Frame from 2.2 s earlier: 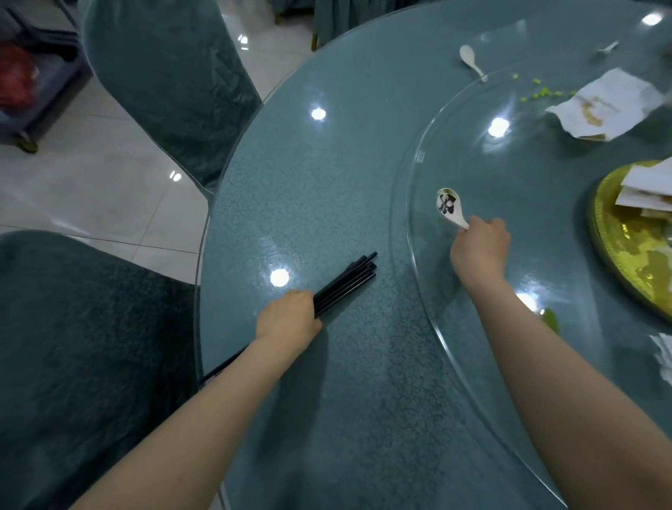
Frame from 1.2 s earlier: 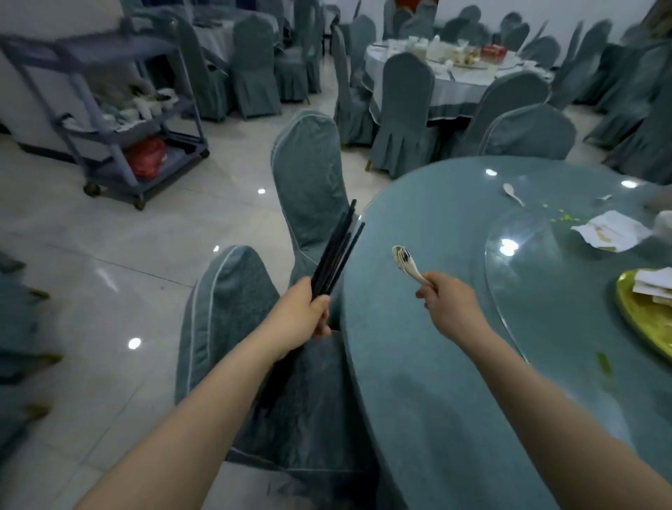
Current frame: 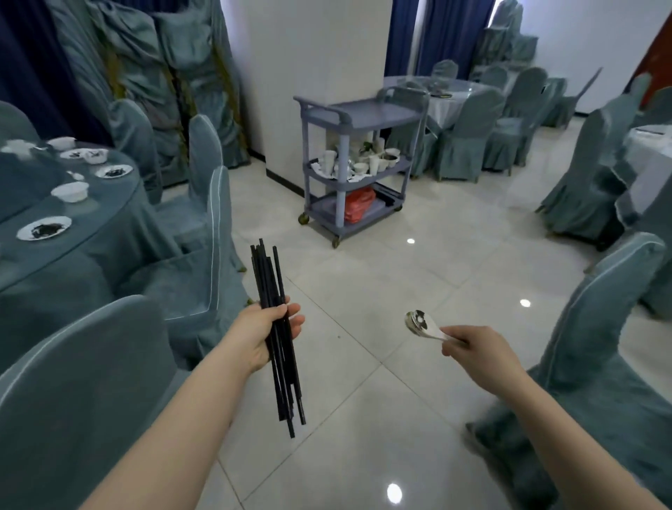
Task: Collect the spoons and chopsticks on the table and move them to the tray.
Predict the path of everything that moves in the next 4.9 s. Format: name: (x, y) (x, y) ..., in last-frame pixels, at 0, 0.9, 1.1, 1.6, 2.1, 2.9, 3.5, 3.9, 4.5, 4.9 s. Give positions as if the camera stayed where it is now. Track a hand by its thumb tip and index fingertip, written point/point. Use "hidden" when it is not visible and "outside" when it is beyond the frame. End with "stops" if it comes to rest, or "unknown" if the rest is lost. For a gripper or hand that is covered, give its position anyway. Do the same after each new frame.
bundle of black chopsticks: (277, 334) (431, 187) (482, 173) (600, 151) outside outside outside outside outside outside
stack of white soup spoons: (426, 327) (510, 212) (572, 202) outside outside outside outside outside outside outside
left hand: (286, 309)/(291, 303) (440, 181)/(444, 177) (491, 167)/(495, 165) (614, 146)/(620, 142) outside outside outside outside outside outside
right hand: (449, 346)/(438, 352) (520, 215)/(517, 213) (579, 207)/(577, 205) outside outside outside outside outside outside outside

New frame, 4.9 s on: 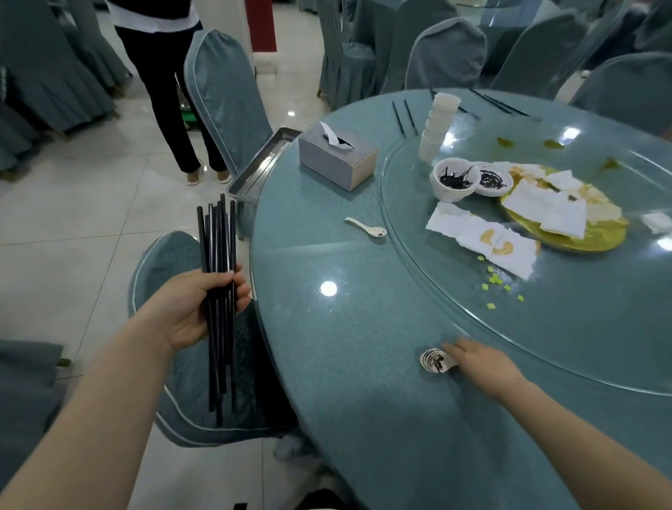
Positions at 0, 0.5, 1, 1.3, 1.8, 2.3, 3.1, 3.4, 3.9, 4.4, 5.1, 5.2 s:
bundle of black chopsticks: (219, 305) (244, 316) (208, 315) (102, 308) outside (41, 169) (210, 97) (264, 94) (325, 101) (353, 110) (331, 105) (321, 99)
stack of white soup spoons: (440, 361) (439, 360) (410, 345) (295, 309) (77, 263) (95, 130) (237, 127) (296, 151) (350, 184) (365, 195) (353, 155) (348, 148)
white soup spoon: (440, 363) (436, 362) (412, 344) (332, 301) hidden hidden hidden hidden hidden hidden hidden hidden
white soup spoon: (368, 228) (368, 228) (368, 228) (368, 228) (368, 228) (368, 228) (368, 228) (368, 228) (368, 228) (382, 255) (383, 252) (368, 245)
left hand: (240, 276)/(248, 268) (261, 289)/(270, 282) (226, 282)/(236, 274) (117, 272)/(124, 263) outside (48, 147)/(56, 143) (221, 88)/(224, 86) (276, 87)/(278, 83) (336, 96)/(340, 94) (364, 108)/(368, 106) (343, 102)/(347, 100) (333, 96)/(336, 93)
right hand: (458, 359)/(442, 343) (457, 360)/(446, 354) (439, 349)/(425, 342) (352, 306)/(347, 308) (225, 279)/(220, 289) (200, 187)/(194, 189) (271, 187)/(257, 185) (313, 206)/(300, 200) (357, 219)/(353, 221) (362, 225)/(363, 230) (359, 202)/(357, 201) (359, 194)/(358, 196)

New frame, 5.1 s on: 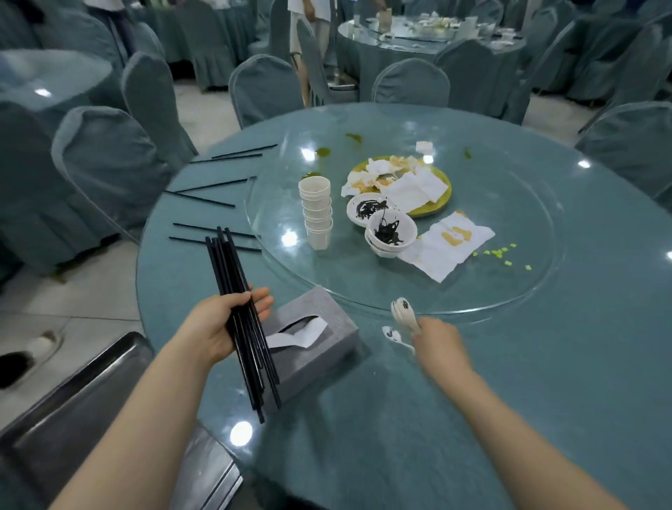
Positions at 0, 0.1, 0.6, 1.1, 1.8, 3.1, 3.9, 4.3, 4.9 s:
bundle of black chopsticks: (243, 321) (224, 333) (144, 426) (90, 442) (127, 415) (235, 301) outside hidden hidden
stack of white soup spoons: (406, 317) (390, 317) (388, 370) (380, 366) (373, 357) (384, 276) (399, 284) stops
white soup spoon: (397, 338) (372, 353) (372, 353) (372, 353) (386, 353) (388, 289) hidden hidden hidden
left hand: (249, 299)/(256, 291) (232, 310)/(238, 302) (152, 390)/(157, 381) (101, 406)/(107, 395) (141, 385)/(146, 374) (243, 284)/(248, 277) outside unknown
right hand: (428, 337)/(418, 340) (415, 334)/(407, 335) (401, 387)/(402, 389) (389, 388)/(393, 388) (378, 369)/(386, 373) (389, 286)/(399, 285) (107, 437)/(116, 402) outside outside

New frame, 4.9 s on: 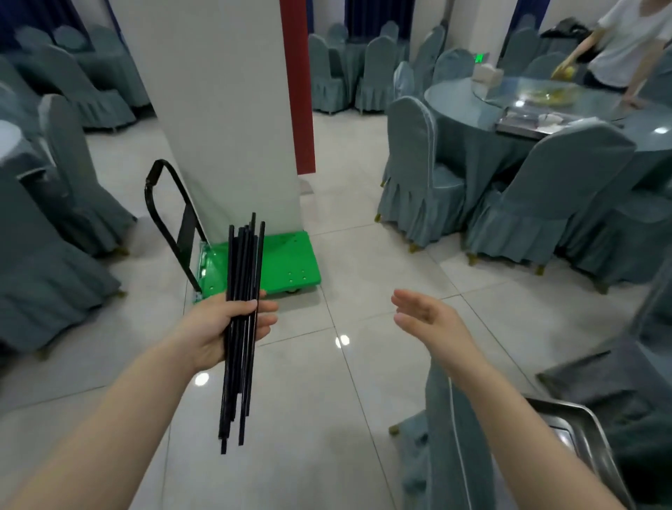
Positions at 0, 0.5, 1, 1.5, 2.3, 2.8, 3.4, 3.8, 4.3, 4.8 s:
bundle of black chopsticks: (242, 328) (267, 230) (376, 189) (494, 174) outside outside outside outside outside outside
left hand: (254, 308)/(264, 300) (278, 227)/(286, 218) (391, 182)/(396, 183) (510, 173)/(514, 175) outside outside outside outside outside outside
right hand: (393, 318)/(393, 292) (369, 251)/(374, 237) (474, 232)/(485, 226) (570, 242)/(588, 242) outside outside outside outside outside outside

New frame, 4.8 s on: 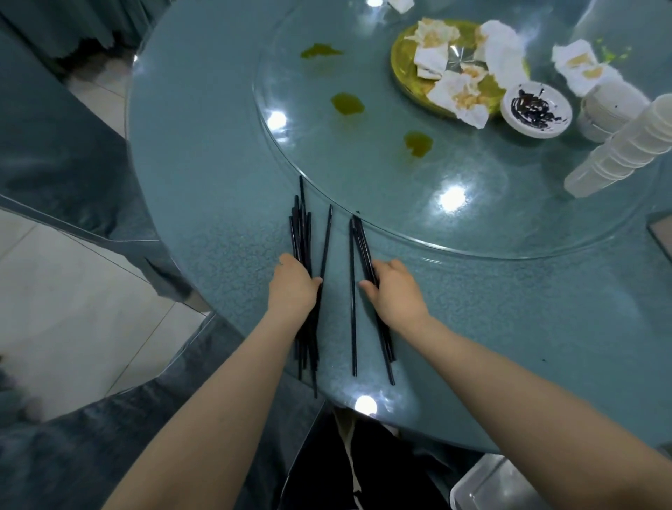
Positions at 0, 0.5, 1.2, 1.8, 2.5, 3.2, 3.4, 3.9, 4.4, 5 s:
bundle of black chopsticks: (306, 289) (348, 279) (372, 278) (351, 261) (343, 267) (359, 281) (367, 288) (414, 316) (469, 292) (508, 251)
left hand: (318, 276)/(293, 267) (336, 260)/(337, 279) (285, 268)/(288, 251) (300, 293)/(254, 244) (299, 298)/(252, 247) (275, 300)/(236, 254) (264, 293)/(225, 251) (296, 289)/(280, 246) (318, 214)/(342, 197) (408, 200)/(413, 193)
right hand: (361, 279)/(371, 264) (332, 309)/(368, 259) (385, 294)/(376, 263) (361, 270)/(360, 257) (333, 277)/(346, 252) (359, 294)/(367, 278) (366, 297)/(372, 278) (403, 318)/(407, 304) (471, 293)/(466, 279) (506, 247)/(492, 237)

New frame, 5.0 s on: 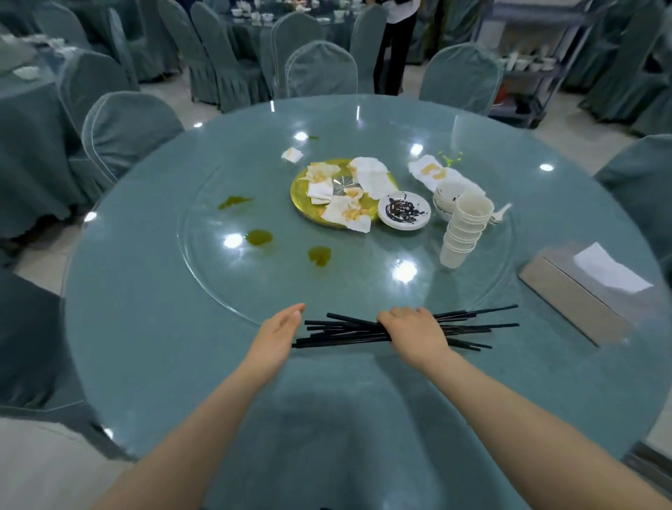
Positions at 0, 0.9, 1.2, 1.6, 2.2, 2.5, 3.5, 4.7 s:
bundle of black chopsticks: (399, 329) (392, 293) (394, 292) (387, 284) stops
rectangular steel tray: (649, 468) (649, 468) (649, 468) (649, 468) (649, 468) (649, 468) outside outside
left hand: (297, 312)/(305, 303) (280, 307)/(290, 300) (279, 317)/(292, 308) (286, 339)/(301, 330) (439, 452)/(462, 451) outside outside outside
right hand: (396, 326)/(384, 320) (379, 305)/(373, 274) (382, 310)/(378, 269) (401, 327)/(403, 295) outside outside outside outside

